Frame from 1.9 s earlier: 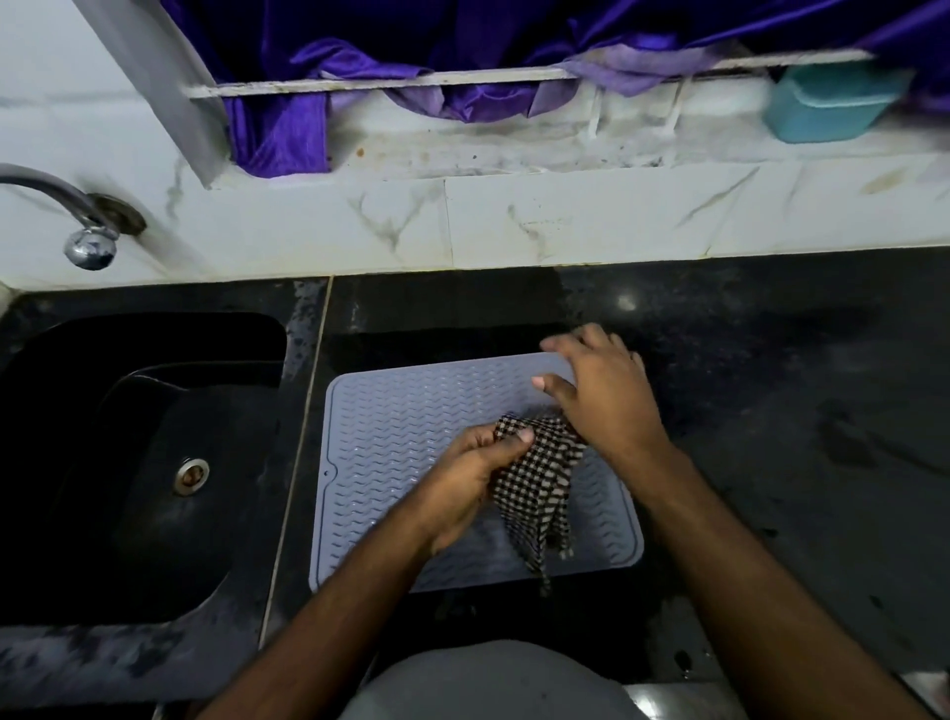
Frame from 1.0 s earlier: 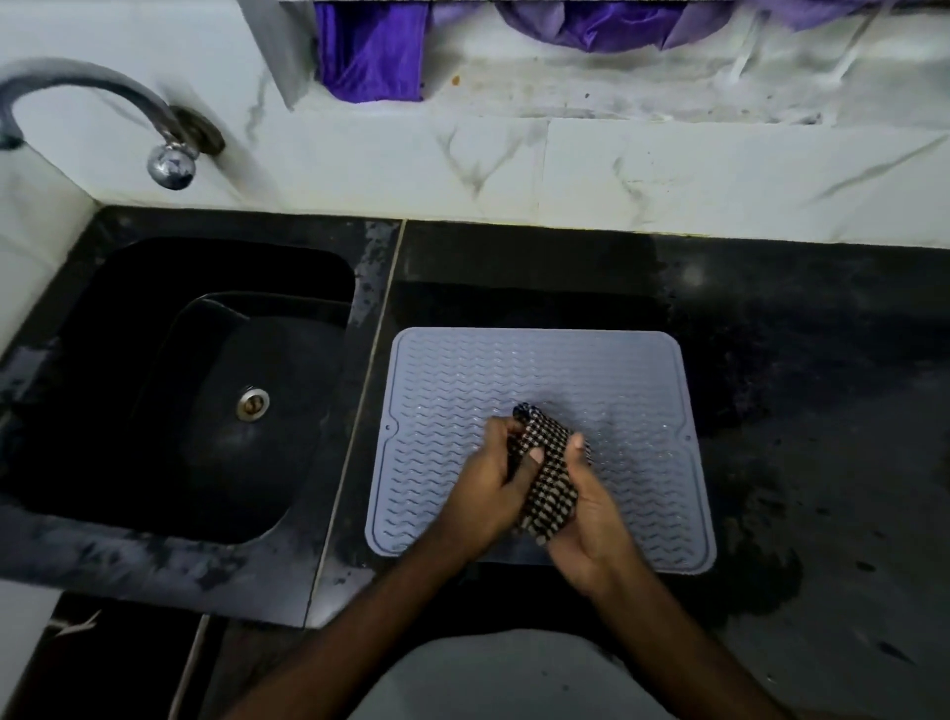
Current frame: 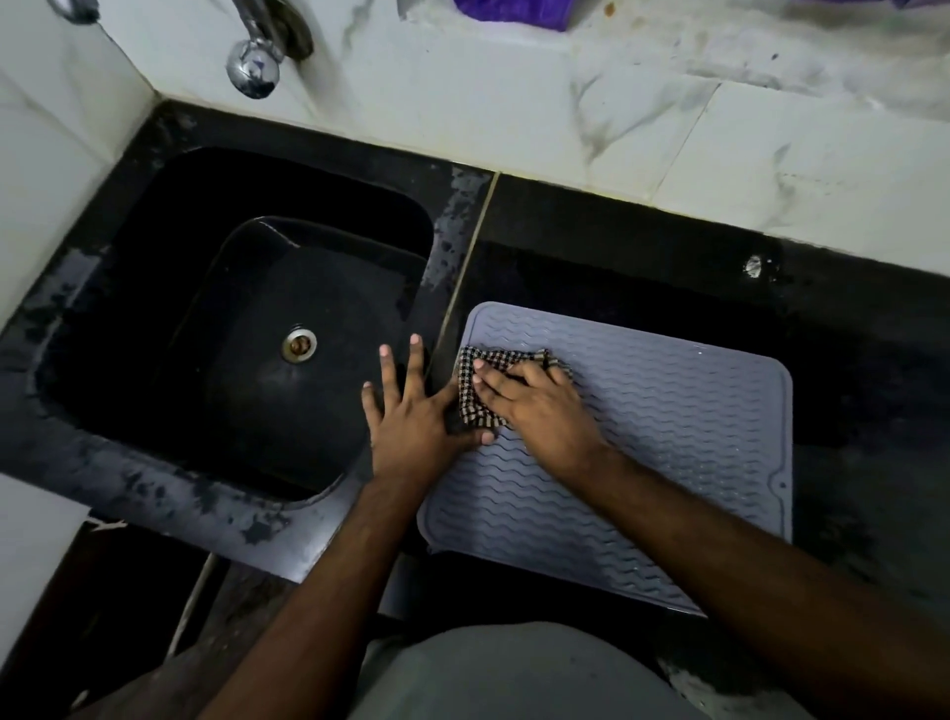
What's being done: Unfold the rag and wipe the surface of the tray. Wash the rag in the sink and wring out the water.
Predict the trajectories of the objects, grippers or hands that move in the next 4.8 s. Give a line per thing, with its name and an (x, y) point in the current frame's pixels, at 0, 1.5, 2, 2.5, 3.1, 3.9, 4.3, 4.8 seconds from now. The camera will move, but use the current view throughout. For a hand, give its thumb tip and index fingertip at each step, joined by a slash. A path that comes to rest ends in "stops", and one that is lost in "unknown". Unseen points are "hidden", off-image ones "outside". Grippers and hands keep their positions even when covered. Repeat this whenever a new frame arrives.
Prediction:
black-and-white checkered rag: (497, 380) (560, 392) (665, 424) (626, 434) (580, 411) (696, 472) (547, 440) (338, 413)
left hand: (497, 432)/(462, 367) (491, 428)/(484, 328) (494, 383)/(480, 330) (496, 442)/(489, 345) (495, 430)/(488, 341) (490, 434)/(487, 355) (487, 424)/(485, 366) (303, 335)/(349, 354)
right hand: (516, 411)/(474, 375) (560, 422)/(545, 403) (679, 456)/(662, 429) (638, 432)/(624, 411) (592, 437)/(576, 405) (689, 486)/(719, 456) (535, 440)/(561, 421) (335, 388)/(337, 375)

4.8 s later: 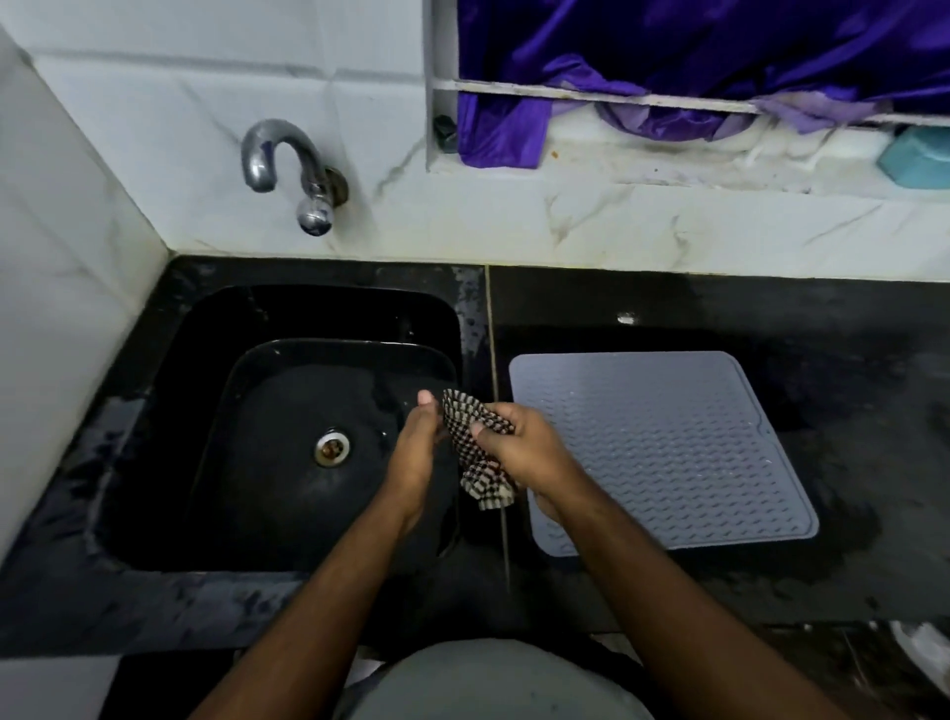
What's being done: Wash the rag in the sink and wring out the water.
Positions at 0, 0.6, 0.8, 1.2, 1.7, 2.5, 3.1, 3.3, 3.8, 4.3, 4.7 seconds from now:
black-and-white checkered rag: (478, 447) (422, 374) (397, 380) (401, 437) (410, 374) (412, 367) (395, 426) (403, 433) (426, 388) (442, 377) (517, 419)
left hand: (432, 393)/(462, 403) (416, 324)/(439, 351) (345, 293)/(401, 329) (422, 396)/(443, 429) (392, 400)/(395, 383) (399, 364)/(394, 326) (396, 379)/(439, 352) (403, 391)/(443, 369) (418, 423)/(407, 390) (450, 408)/(449, 381) (495, 388)/(493, 375)
right hand: (473, 425)/(466, 418) (369, 443)/(442, 330) (408, 401)/(404, 349) (417, 396)/(408, 392) (422, 404)/(412, 304) (421, 358)/(424, 341) (375, 422)/(388, 417) (379, 424)/(396, 428) (418, 417)/(428, 363) (444, 373)/(455, 341) (545, 427)/(557, 394)

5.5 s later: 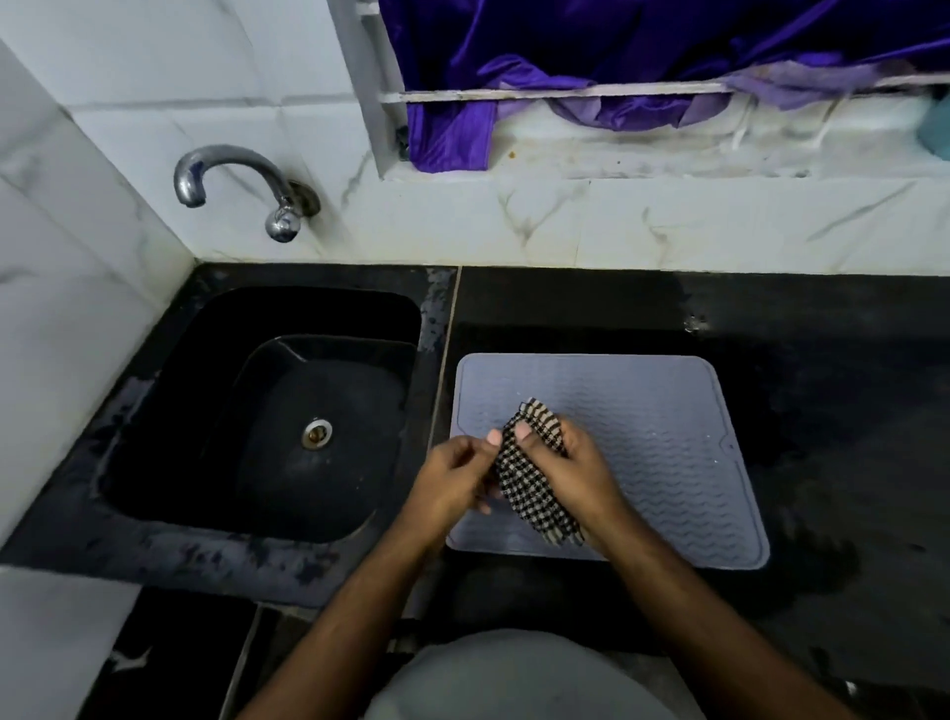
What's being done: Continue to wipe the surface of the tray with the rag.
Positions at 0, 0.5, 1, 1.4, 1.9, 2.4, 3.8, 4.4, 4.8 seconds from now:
black-and-white checkered rag: (533, 472) (526, 507) (557, 398) (494, 375) (503, 422) (509, 433) (516, 440) (607, 448) (505, 450)
left hand: (498, 432)/(497, 463) (474, 453)/(473, 470) (470, 453)/(460, 416) (474, 449)/(464, 411) (458, 443)/(462, 416) (455, 444)/(460, 416) (467, 445)/(481, 402) (500, 432)/(487, 402) (516, 463)/(494, 404)
right hand: (517, 422)/(515, 434) (513, 458)/(505, 461) (541, 378)/(564, 361) (501, 390)/(487, 354) (505, 437)/(473, 423) (495, 466)/(465, 438) (519, 458)/(485, 433) (606, 449)/(587, 430) (522, 458)/(496, 420)

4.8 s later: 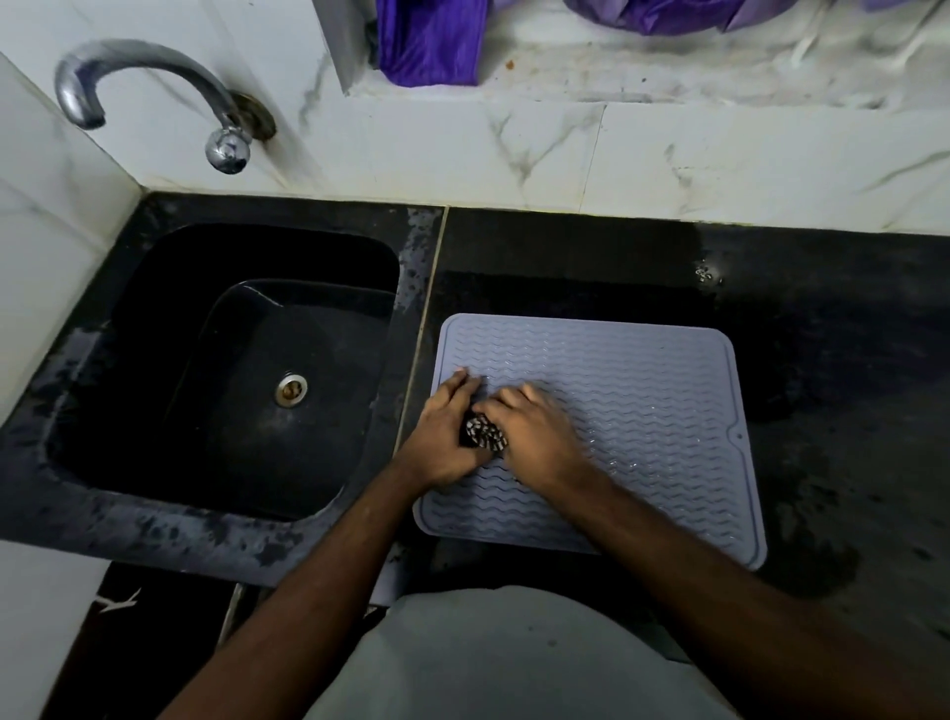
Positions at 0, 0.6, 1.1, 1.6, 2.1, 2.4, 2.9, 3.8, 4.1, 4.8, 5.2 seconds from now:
black-and-white checkered rag: (485, 432) (463, 419) (484, 425) (559, 431) (609, 435) (612, 435) (654, 444) (734, 447) (723, 459) (666, 522) (676, 485)
left hand: (495, 449)/(476, 377) (482, 457)/(463, 375) (505, 447)/(464, 373) (525, 448)/(483, 373) (527, 452)/(493, 378) (602, 448)/(577, 373) (611, 463)/(579, 375) (608, 463)/(577, 375) (609, 463)/(580, 377) (673, 449)/(653, 473) (675, 454)/(677, 476)
right hand: (504, 442)/(477, 398) (467, 430)/(460, 387) (481, 444)/(476, 409) (568, 444)/(552, 407) (621, 448)/(608, 421) (618, 441)/(615, 423) (663, 449)/(654, 422) (753, 459)/(752, 446) (746, 466)/(740, 450) (667, 478)/(676, 471) (645, 515)/(681, 464)

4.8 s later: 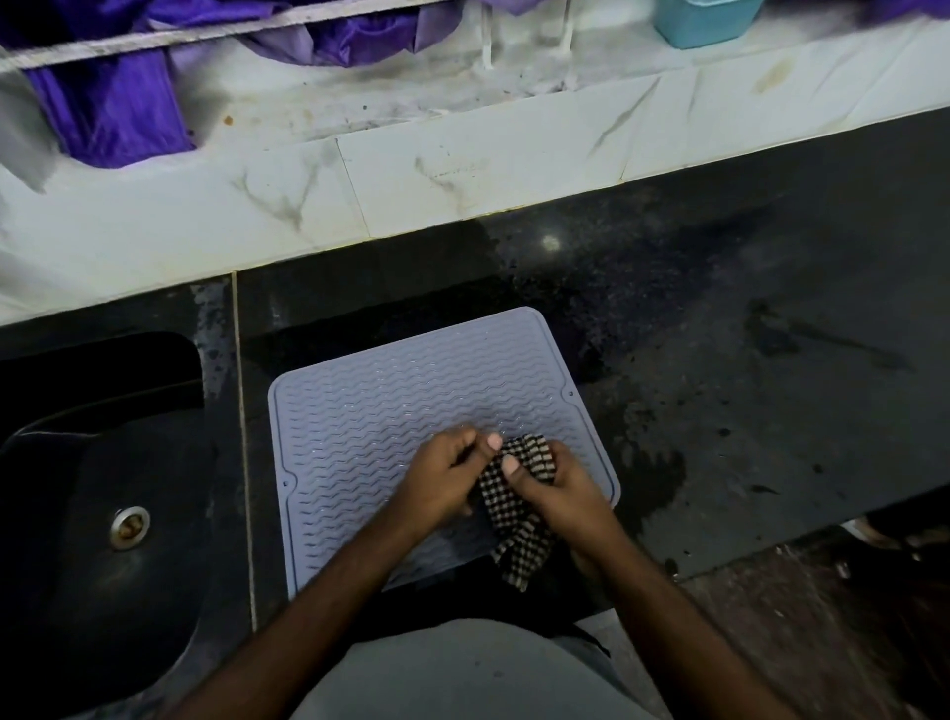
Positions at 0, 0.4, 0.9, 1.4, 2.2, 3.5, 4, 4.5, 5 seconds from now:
black-and-white checkered rag: (518, 502) (512, 466) (503, 442) (483, 460) (539, 432) (587, 381) (573, 408) (566, 407) (550, 413)
left hand: (501, 434)/(495, 462) (504, 438)/(516, 455) (489, 470)/(449, 390) stops
right hand: (504, 463)/(516, 450) (487, 509)/(509, 445) (513, 460)/(493, 419) (480, 471)/(452, 448) (507, 447)/(500, 433) (575, 374)/(587, 350) (559, 421)/(555, 397) (559, 421)/(559, 397) (529, 430)/(538, 397)

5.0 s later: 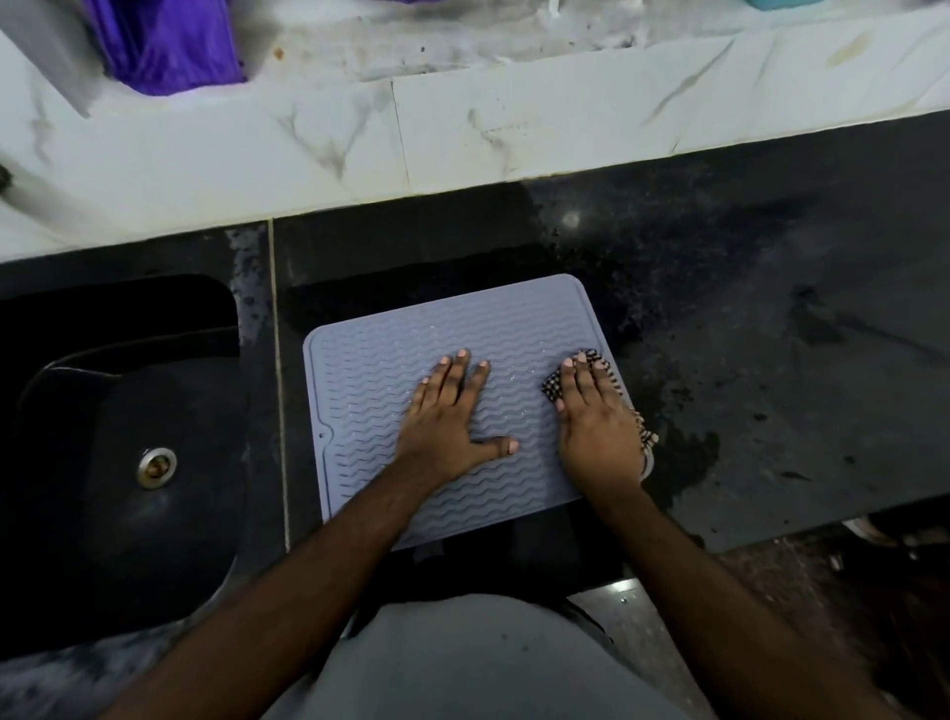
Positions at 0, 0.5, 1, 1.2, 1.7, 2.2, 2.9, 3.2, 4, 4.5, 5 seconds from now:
black-and-white checkered rag: (588, 386) (576, 377) (531, 398) (508, 394) (587, 388) (532, 414) (497, 419) (445, 436) (484, 394) (453, 397) (402, 426)
left hand: (518, 441)/(482, 358) (513, 445)/(481, 359) (496, 458)/(481, 361) (500, 459)/(481, 358) (503, 464)/(481, 360) (506, 460)/(478, 358) (437, 479)/(398, 385) (436, 482)/(395, 384) (440, 483)/(394, 384) (419, 487)/(373, 389) (386, 505)/(340, 409)
right hand: (566, 401)/(576, 370) (568, 395)/(577, 371) (508, 433)/(524, 406) (509, 395)/(511, 392) (555, 399)/(560, 375) (544, 374)/(539, 367) (457, 432)/(463, 406) (452, 395)/(443, 387) (479, 423)/(482, 403) (454, 404)/(463, 388) (361, 451)/(362, 433)

